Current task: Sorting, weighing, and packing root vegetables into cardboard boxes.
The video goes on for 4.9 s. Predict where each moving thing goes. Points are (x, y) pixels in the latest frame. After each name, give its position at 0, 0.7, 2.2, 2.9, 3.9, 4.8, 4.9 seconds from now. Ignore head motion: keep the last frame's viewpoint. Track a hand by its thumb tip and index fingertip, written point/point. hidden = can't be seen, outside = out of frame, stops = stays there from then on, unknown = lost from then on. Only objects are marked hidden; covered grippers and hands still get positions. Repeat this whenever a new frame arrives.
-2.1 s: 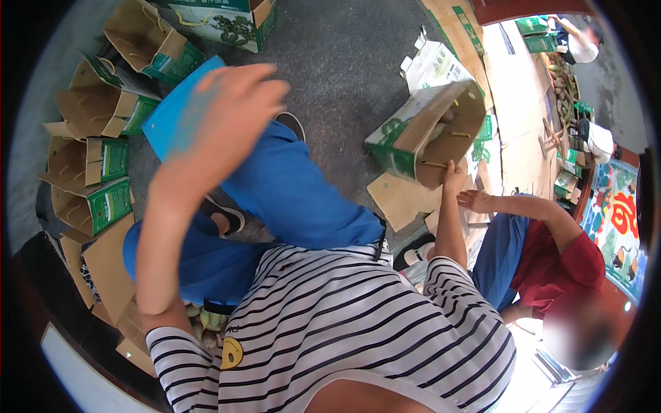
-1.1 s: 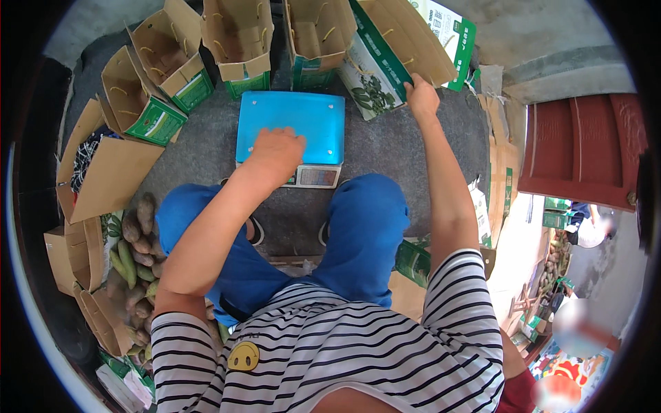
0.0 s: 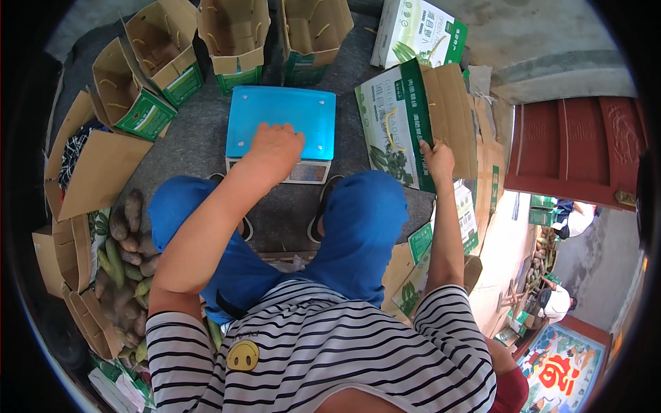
green and white cardboard box with raised flaps: (415, 124) (351, 98) (275, 102) (275, 112) (284, 100) stops
left hand: (292, 161)/(290, 146) (305, 172)/(310, 160) (322, 181)/(324, 166) (171, 194)/(163, 177) (142, 230)/(147, 223) (253, 91)/(258, 59) (271, 103)/(275, 64)
right hand: (421, 142)/(426, 145) (422, 150)/(426, 141) (317, 115)/(316, 103) (320, 112)/(320, 102) (300, 127)/(308, 122) (277, 137)/(283, 130) (274, 134)/(281, 129)

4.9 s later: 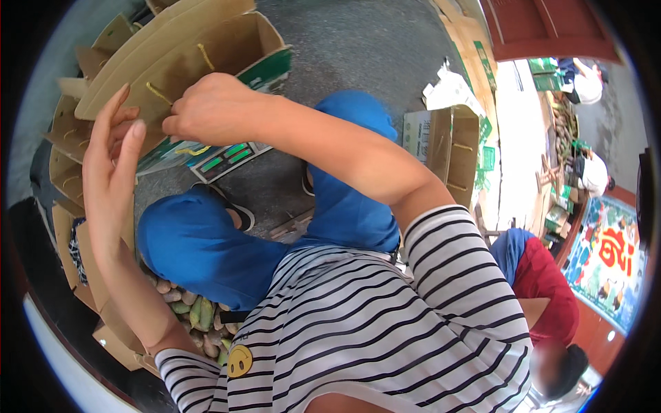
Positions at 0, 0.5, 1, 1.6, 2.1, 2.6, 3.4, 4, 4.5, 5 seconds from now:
green and white cardboard box with yellow handles: (442, 150) (442, 150) (433, 129) outside hidden hidden hidden hidden hidden hidden
green and white cardboard box with raised flaps: (191, 88) (194, 90) (194, 90) (194, 90) (194, 90) (209, 75) (199, 90) (192, 86) (201, 85) (197, 88)
slender green radish: hidden hidden hidden hidden hidden (196, 346) (249, 314) (67, 245) hidden hidden
left hand: (144, 124)/(132, 87) (184, 119)/(155, 89) (188, 123)/(157, 91) (196, 132)/(168, 96) (214, 117)/(174, 79) (101, 168)/(83, 168) (240, 279)/(226, 282) (67, 252)/(57, 243) (210, 287)/(202, 286) (240, 292)/(231, 291)
right hand: (182, 137)/(188, 127) (418, 88)/(434, 70) (423, 153)/(427, 151) (283, 11)/(289, 6) outside (192, 93)/(195, 65) (204, 101)/(202, 83) (209, 124)/(204, 111) (207, 108)/(204, 93) (207, 95)/(203, 80)

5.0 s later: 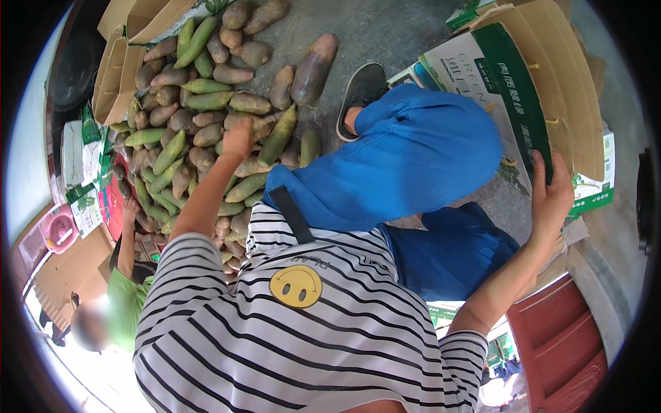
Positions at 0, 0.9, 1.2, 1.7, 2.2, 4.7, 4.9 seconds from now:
tapered green radish: (278, 135) (278, 135) (279, 130) (281, 119) hidden hidden hidden
left hand: (249, 137)/(247, 125) (314, 56)/(304, 48) (273, 158)/(259, 140) (276, 117)/(280, 128) (506, 18)/outside (308, 151)/(294, 135) (315, 153)/(302, 132)
right hand: (540, 157)/(549, 152) (530, 157)/(538, 151) (532, 155)/(539, 149) (532, 156)/(539, 150) (522, 157)/(530, 155) (544, 154)/(554, 148) (539, 148)/(549, 143)

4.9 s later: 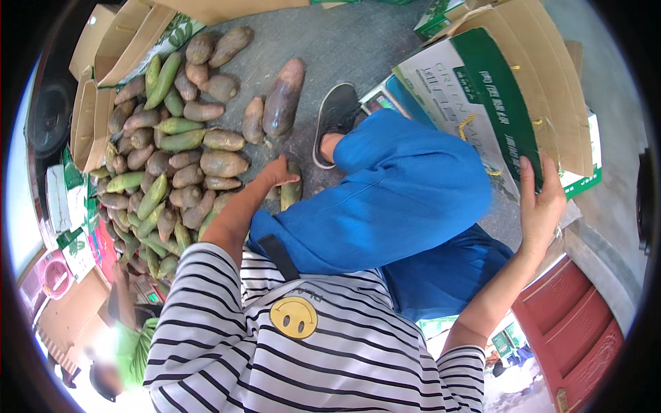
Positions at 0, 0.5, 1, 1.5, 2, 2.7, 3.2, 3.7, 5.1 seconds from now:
green and white cardboard box with raised flaps: (494, 103) (527, 121) (527, 129) (502, 111) (498, 112) (498, 110) (522, 106) (530, 113) (499, 108)
dark green radish: (291, 186) (311, 123) (583, 176) hidden hidden hidden (544, 145) (544, 145) hidden
plump brown radish: (186, 196) (186, 196) (186, 196) (186, 196) (186, 196) (177, 201) (262, 119) (516, 95) hidden
left hand: (297, 180)/(282, 160) (269, 128)/(251, 97) (493, 78)/(500, 7) (259, 195)/(254, 183) (223, 200)/(220, 188) (196, 201)/(194, 187) (244, 125)/(212, 107) (471, 57)/(463, 2) (244, 218)/(232, 198)
right hand: (526, 160)/(536, 152) (509, 166)/(521, 162) (502, 165)/(516, 164) (520, 164)/(528, 157) (526, 162)/(534, 157) (526, 163)/(533, 157) (514, 165)/(525, 160) (509, 168)/(519, 163) (521, 165)/(529, 161)

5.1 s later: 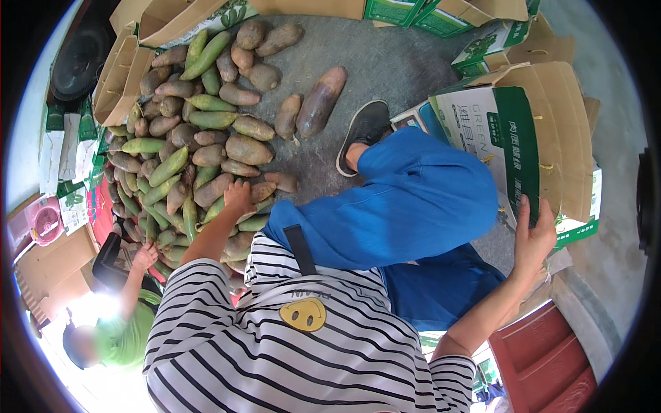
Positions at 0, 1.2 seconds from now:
left hand: (253, 210)/(245, 188) (415, 122)/(429, 97)

